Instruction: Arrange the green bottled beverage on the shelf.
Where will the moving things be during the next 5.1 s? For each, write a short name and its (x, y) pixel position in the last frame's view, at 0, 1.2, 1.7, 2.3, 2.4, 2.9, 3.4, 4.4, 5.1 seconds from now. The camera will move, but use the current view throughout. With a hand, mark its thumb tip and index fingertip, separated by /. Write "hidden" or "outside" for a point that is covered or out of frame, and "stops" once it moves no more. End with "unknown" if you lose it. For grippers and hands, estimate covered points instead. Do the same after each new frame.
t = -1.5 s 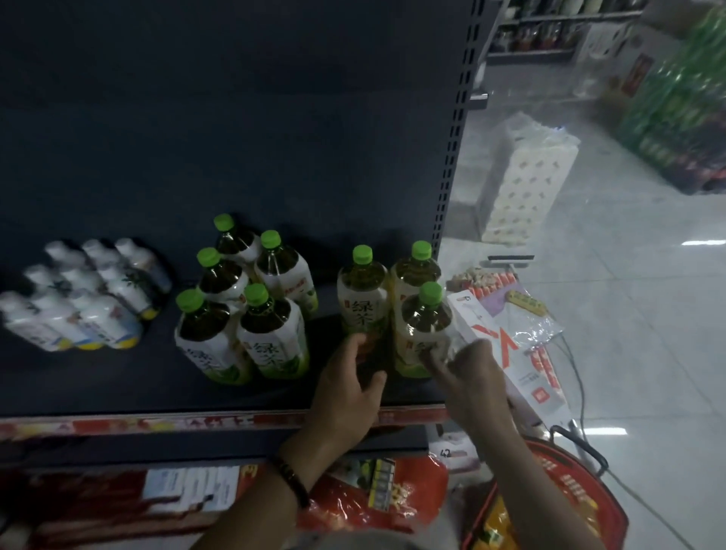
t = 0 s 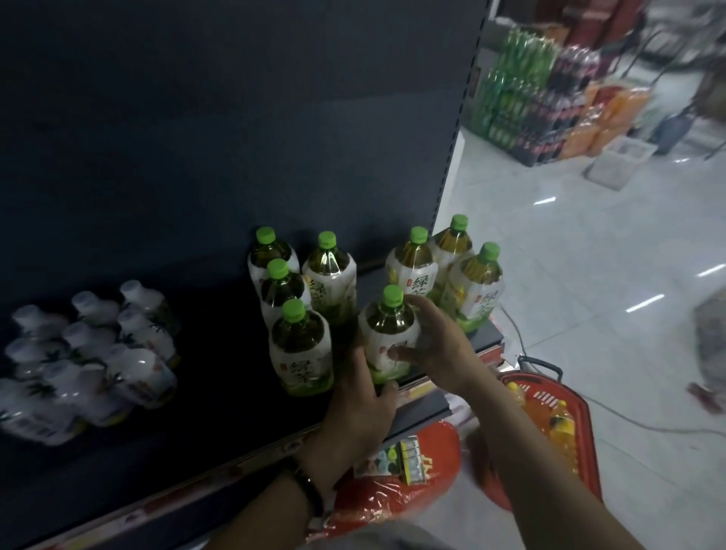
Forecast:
large green tea bottle: (389, 335) (444, 299) (410, 300) stops
large green tea bottle: (330, 281) (330, 281) (330, 281) (341, 280) (349, 287) (368, 288) (361, 287) (359, 280) (359, 280)
large green tea bottle: (299, 349) (299, 349) (299, 349) (299, 349) (299, 349) (299, 349) (299, 349) (336, 347) (387, 316)
left hand: (394, 381)/(370, 337) (394, 351)/(402, 332) (285, 313)/(282, 293) (288, 270)/(300, 254) (297, 264)/(314, 251) (317, 268)/(356, 276) (296, 239)/(321, 228) (337, 387)/(315, 328) (370, 393)/(364, 321)
right hand: (391, 351)/(400, 296) (422, 342)/(427, 338) (336, 273)/(340, 264) (334, 251)/(335, 242) (348, 252)/(343, 244) (375, 251)/(356, 245) (360, 236)/(356, 225) (340, 316)/(353, 285) (369, 373)/(391, 307)

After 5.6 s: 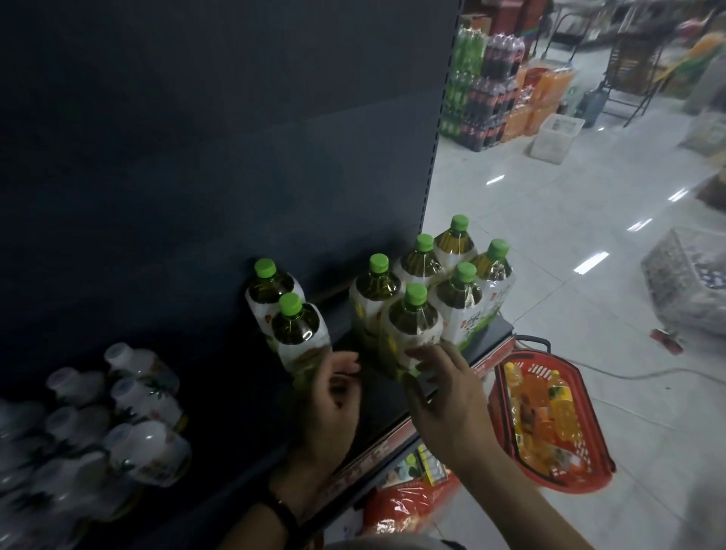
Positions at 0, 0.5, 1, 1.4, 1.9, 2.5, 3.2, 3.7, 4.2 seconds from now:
large green tea bottle: (301, 338) (289, 345) (298, 344) (316, 335) (331, 325) (328, 326) (326, 326) (326, 314) (326, 314)
large green tea bottle: (272, 295) (272, 295) (272, 295) (272, 295) (272, 295) (276, 303) (257, 379) (338, 374) (359, 360)
left hand: (354, 385)/(355, 356) (296, 353)/(273, 315) (332, 355)/(300, 320) (327, 348)/(292, 305) (336, 340)/(300, 301) (287, 319)/(249, 274) (273, 397)/(234, 354) (354, 399)/(320, 344) (377, 372)/(310, 338)
right hand: (403, 382)/(405, 353) (314, 379)/(331, 331) (333, 386)/(325, 352) (345, 390)/(348, 340) (346, 392)/(357, 333) (327, 402)/(341, 337) (320, 408)/(338, 351) (347, 418)/(367, 365) (378, 400)/(413, 358)

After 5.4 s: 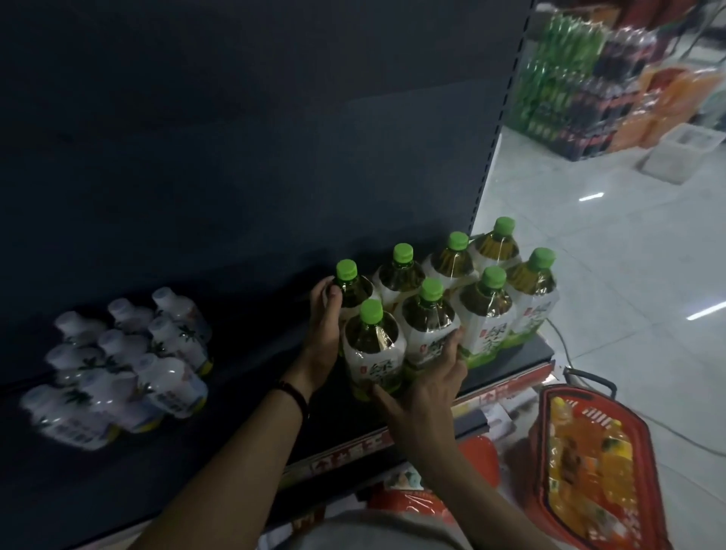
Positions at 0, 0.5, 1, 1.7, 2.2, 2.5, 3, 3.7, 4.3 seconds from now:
left hand: (338, 287)/(338, 280) (297, 379)/(303, 378) outside outside outside outside outside outside outside
right hand: (365, 386)/(454, 329) (366, 400)/(371, 385) outside/(47, 544) outside outside outside outside outside outside

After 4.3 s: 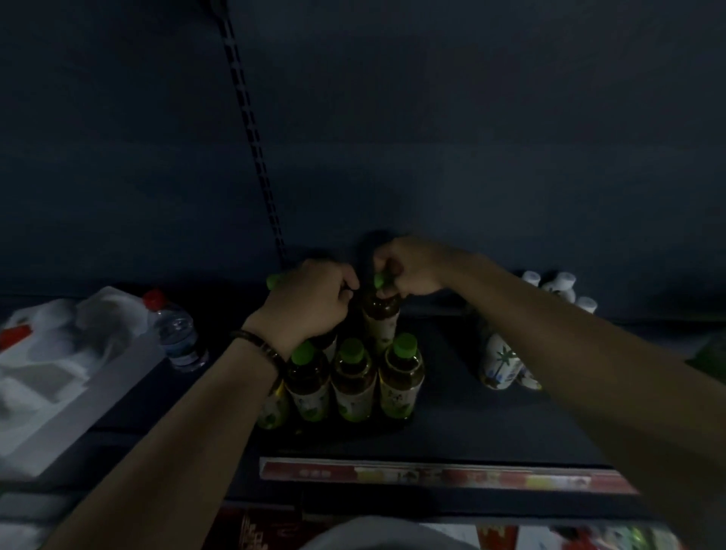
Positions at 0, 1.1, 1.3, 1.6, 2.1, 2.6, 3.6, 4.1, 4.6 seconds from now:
small green tea bottle: (381, 315) (392, 326) (391, 324) (393, 324) (393, 324) (394, 324) (379, 328) stops
small green tea bottle: (324, 338) (317, 330) (320, 330) (333, 315) (346, 323) (354, 326) (343, 327) stops
small green tea bottle: (276, 285) (276, 285) (276, 285) (276, 285) (276, 285) (276, 285) (283, 301) (300, 307) (310, 316)
left hand: (350, 289)/(358, 285) (307, 310)/(329, 303) (311, 311)/(334, 307) (339, 291)/(342, 281) (355, 305)/(363, 293) (360, 311)/(369, 301) (276, 309)/(274, 301) (277, 313)/(279, 307) (280, 310)/(279, 307)
right hand: (380, 296)/(388, 282) (392, 315)/(389, 308) (385, 309)/(385, 302) (355, 290)/(356, 275) (370, 296)/(377, 293) (394, 320)/(394, 312) (283, 289)/(264, 265) (297, 289)/(286, 284) (301, 302)/(297, 291)

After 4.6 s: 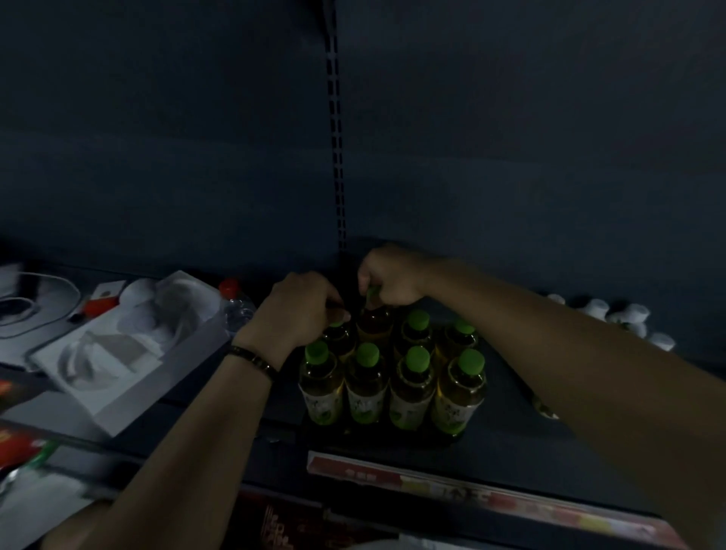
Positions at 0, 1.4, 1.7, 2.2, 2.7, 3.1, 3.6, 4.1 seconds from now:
left hand: (347, 312)/(345, 308) (285, 335)/(289, 330) (337, 427)/(310, 392) (330, 413)/(314, 379) (359, 423)/(303, 373) (380, 417)/(304, 365) (378, 421)/(303, 379) (397, 424)/(314, 389)
right hand: (367, 306)/(362, 294) (362, 307)/(367, 292) (340, 372)/(356, 341) (349, 369)/(355, 343) (394, 363)/(413, 345) (407, 372)/(408, 353) (441, 345)/(444, 330) (460, 378)/(458, 354)

